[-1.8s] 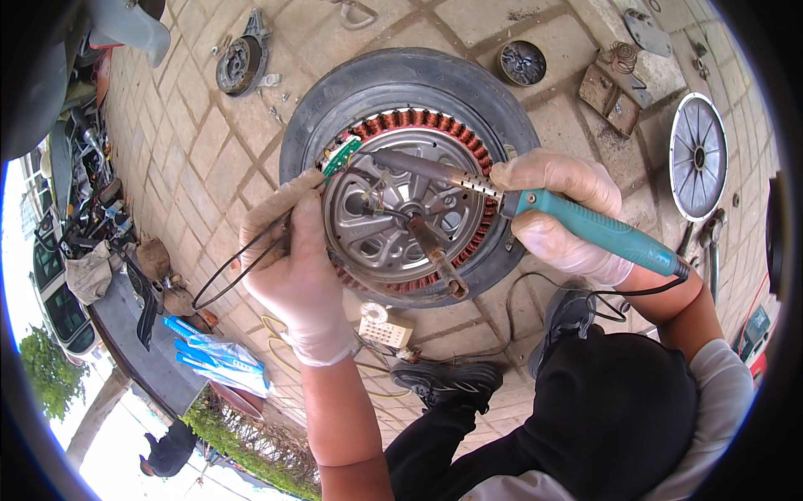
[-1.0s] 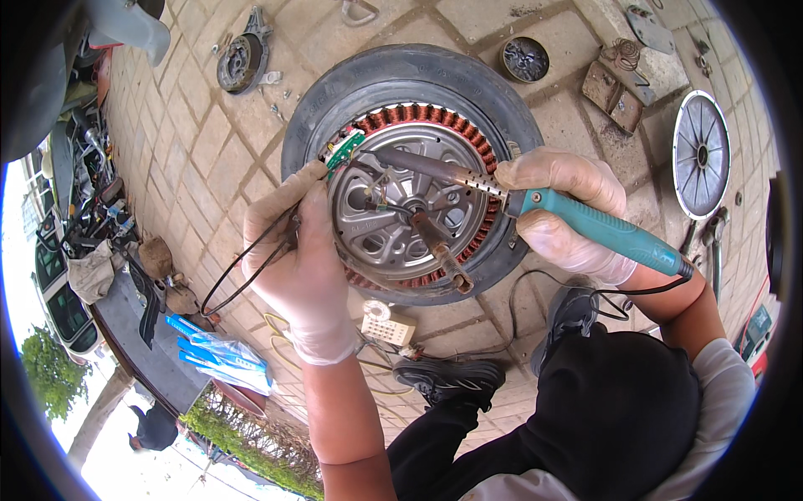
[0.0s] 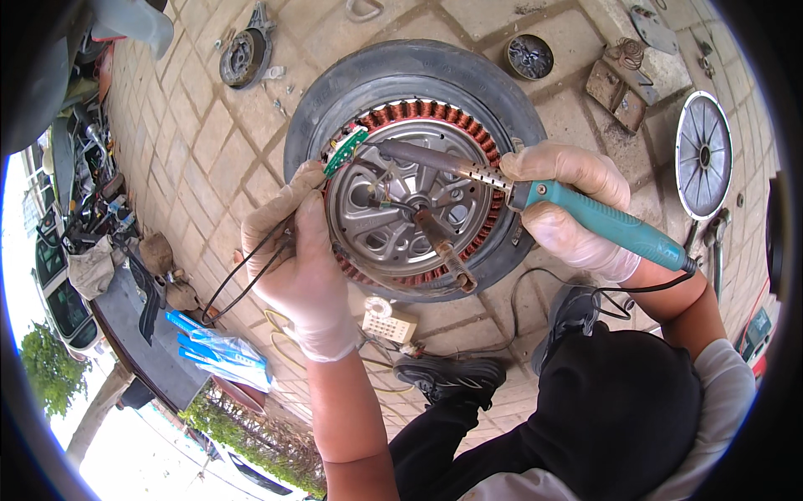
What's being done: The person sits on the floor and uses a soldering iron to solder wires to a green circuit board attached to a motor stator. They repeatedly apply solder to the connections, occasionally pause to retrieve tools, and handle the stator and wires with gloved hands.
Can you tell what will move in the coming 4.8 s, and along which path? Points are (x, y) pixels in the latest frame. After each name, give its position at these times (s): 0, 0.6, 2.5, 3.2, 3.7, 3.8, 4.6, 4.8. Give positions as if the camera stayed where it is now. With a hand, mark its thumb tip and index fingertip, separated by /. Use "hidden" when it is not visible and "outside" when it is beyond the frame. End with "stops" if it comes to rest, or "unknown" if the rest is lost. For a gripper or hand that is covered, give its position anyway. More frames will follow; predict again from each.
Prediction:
teal-handled soldering iron: (536, 195) (517, 198) (526, 193) (615, 100) (612, 96) (611, 95) (557, 179) (548, 197)
thin black wire: (241, 292) (245, 294) (244, 291) (238, 288) (249, 285) (248, 287) (251, 303) (253, 302)
left hand: (305, 195)/(299, 187) (305, 195)/(298, 189) (304, 194)/(296, 188) (294, 202)/(289, 195) (303, 199)/(294, 194) (305, 198)/(292, 194) (308, 208)/(295, 205) (311, 205)/(300, 202)
right hand: (514, 220)/(510, 169) (492, 221)/(487, 173) (506, 215)/(495, 164) (589, 86)/(590, 72) (588, 82)/(587, 73) (588, 82)/(589, 71) (542, 204)/(538, 148) (523, 225)/(522, 168)

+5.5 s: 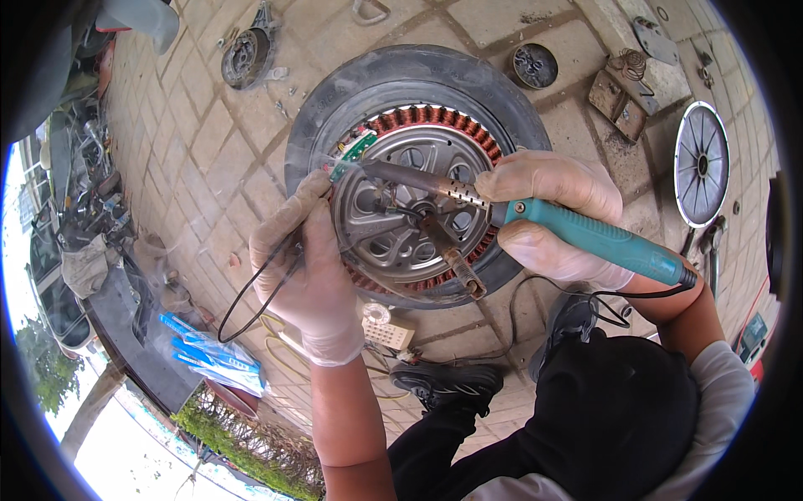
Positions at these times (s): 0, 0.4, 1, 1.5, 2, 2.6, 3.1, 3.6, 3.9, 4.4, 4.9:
teal-handled soldering iron: (521, 213) (519, 213) (527, 206) (520, 206) (518, 210) (525, 208) (524, 208) (624, 135) (622, 114) (604, 102) (603, 103)
right hand: (506, 251)/(492, 191) (502, 255)/(491, 190) (502, 233)/(499, 180) (491, 231)/(490, 186) (488, 233)/(489, 186) (496, 232)/(493, 184) (499, 231)/(494, 181) (633, 132)/(610, 98) (601, 101)/(596, 85) (581, 90)/(579, 76) (581, 90)/(578, 79)

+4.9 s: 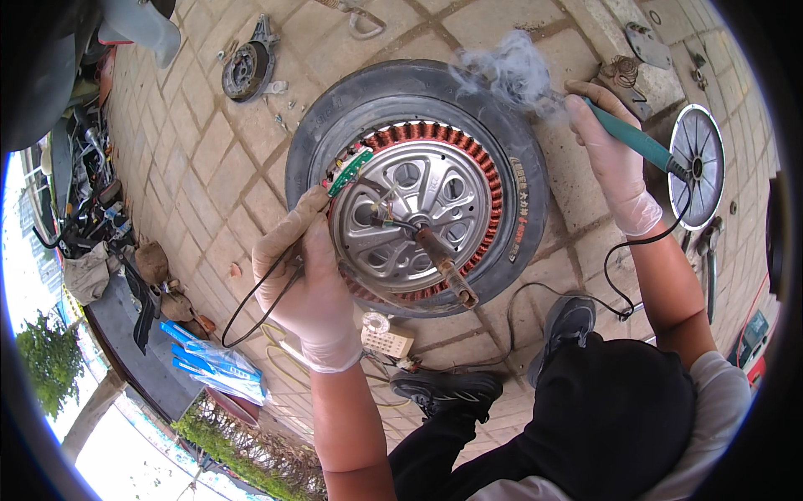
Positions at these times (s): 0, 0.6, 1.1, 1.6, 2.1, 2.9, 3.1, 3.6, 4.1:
teal-handled soldering iron: (595, 111) (603, 150) (540, 223) (509, 232) (503, 231) (514, 228) (516, 222) (513, 223) (504, 223)
right hand: (573, 100)/(570, 89) (596, 153)/(590, 116) (525, 252)/(520, 196) (496, 271)/(483, 209) (491, 274)/(478, 208) (488, 255)/(483, 203) (494, 246)/(487, 196) (495, 245)/(487, 198) (488, 244)/(477, 201)

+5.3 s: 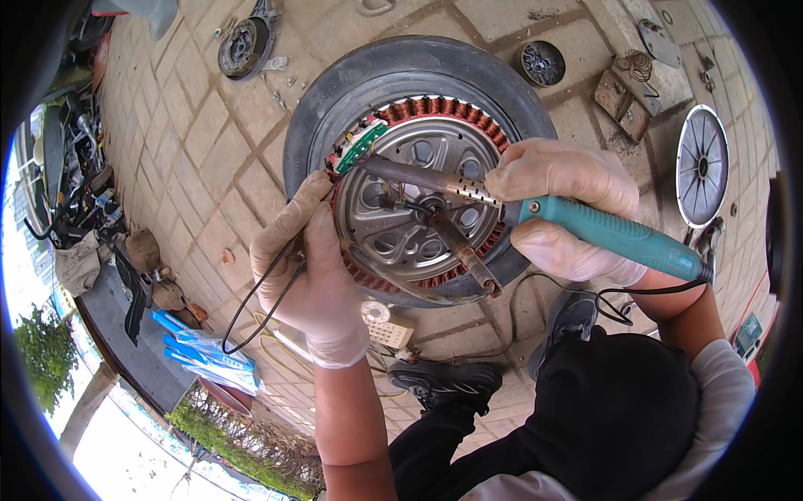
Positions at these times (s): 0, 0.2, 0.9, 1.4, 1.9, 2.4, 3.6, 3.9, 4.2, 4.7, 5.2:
teal-handled soldering iron: (531, 212) (563, 195) (542, 205) (537, 204) (587, 180) (621, 125) (611, 152) (643, 159) (647, 143) (617, 109) (615, 112)
thin black wire: (263, 323) (263, 323) (263, 323) (264, 323) (263, 323) (265, 322) (251, 309) (252, 295) (252, 290) (266, 296) (262, 297)
right hand: (512, 258)/(506, 191) (551, 254)/(542, 157) (528, 251)/(524, 182) (512, 226)/(516, 179) (584, 229)/(567, 135) (657, 160)/(607, 79) (602, 198)/(617, 150) (614, 212)/(650, 166) (617, 188)/(653, 143) (615, 165)/(629, 109) (625, 186)/(629, 122)

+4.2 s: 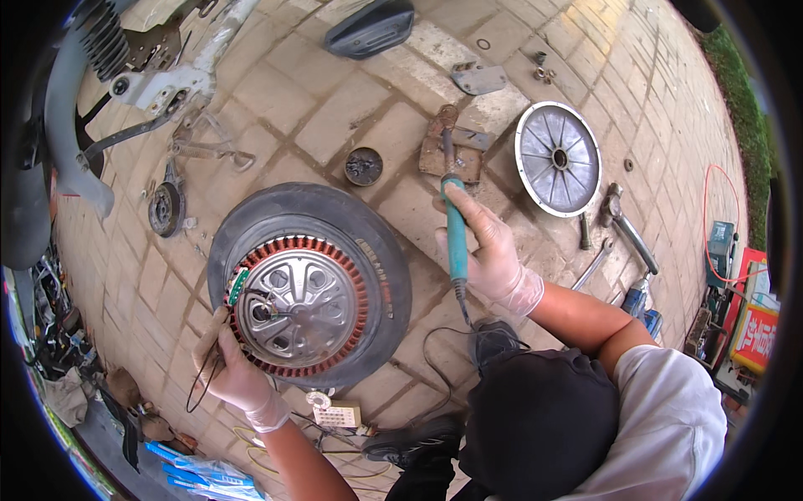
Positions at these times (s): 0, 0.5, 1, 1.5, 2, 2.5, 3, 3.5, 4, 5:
teal-handled soldering iron: (453, 189) (435, 169) (426, 177) stops
thin black wire: (206, 388) (215, 390) (211, 390) (236, 440) (336, 499) (368, 444) (361, 453) (362, 452) stops
left hand: (221, 329)/(216, 325) (229, 327)/(221, 325) (228, 326)/(220, 323) (252, 430)/(249, 425) outside/(349, 497) (374, 445)/(380, 438) (362, 454)/(366, 448) (365, 453)/(369, 448) (369, 450)/(373, 442) (369, 451)/(375, 444)
right hand: (443, 238)/(452, 188) (455, 214)/(443, 165) (458, 230)/(436, 180) (442, 241)/(416, 195) (418, 315)/(375, 294) (377, 417)/(370, 407) (365, 407)/(356, 399) (364, 405)/(360, 396) (360, 410)/(352, 400) (362, 423)/(359, 414)

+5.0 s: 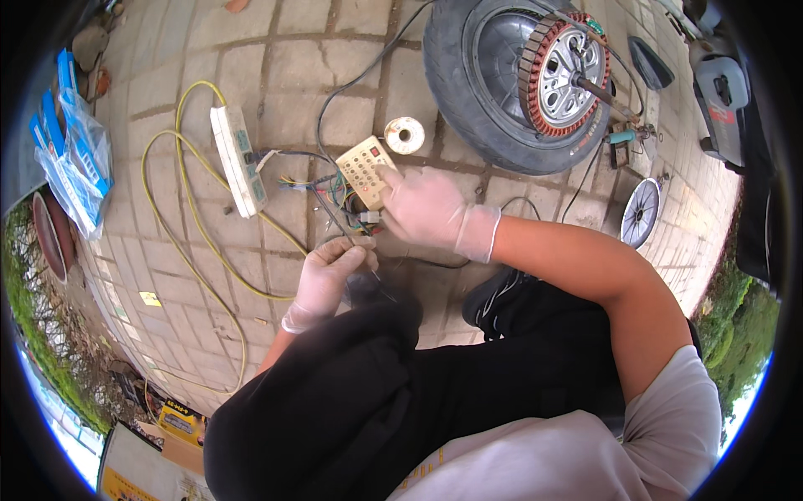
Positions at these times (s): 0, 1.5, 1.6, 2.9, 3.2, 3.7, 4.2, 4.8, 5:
white power strip: (238, 160) (231, 162) (231, 161) (224, 183) (229, 182) stops
left hand: (359, 250)/(371, 248) (242, 170)/(242, 153) (241, 167)/(240, 155) (214, 194)/(213, 181) (208, 199)/(199, 156) (385, 481)/(356, 467) outside outside outside
right hand: (391, 209)/(400, 198) (629, 224)/(629, 210) (640, 227)/(638, 213) (660, 319)/(667, 278) (636, 325)/(645, 288) (532, 361)/(543, 340) (661, 403)/(659, 374) outside outside

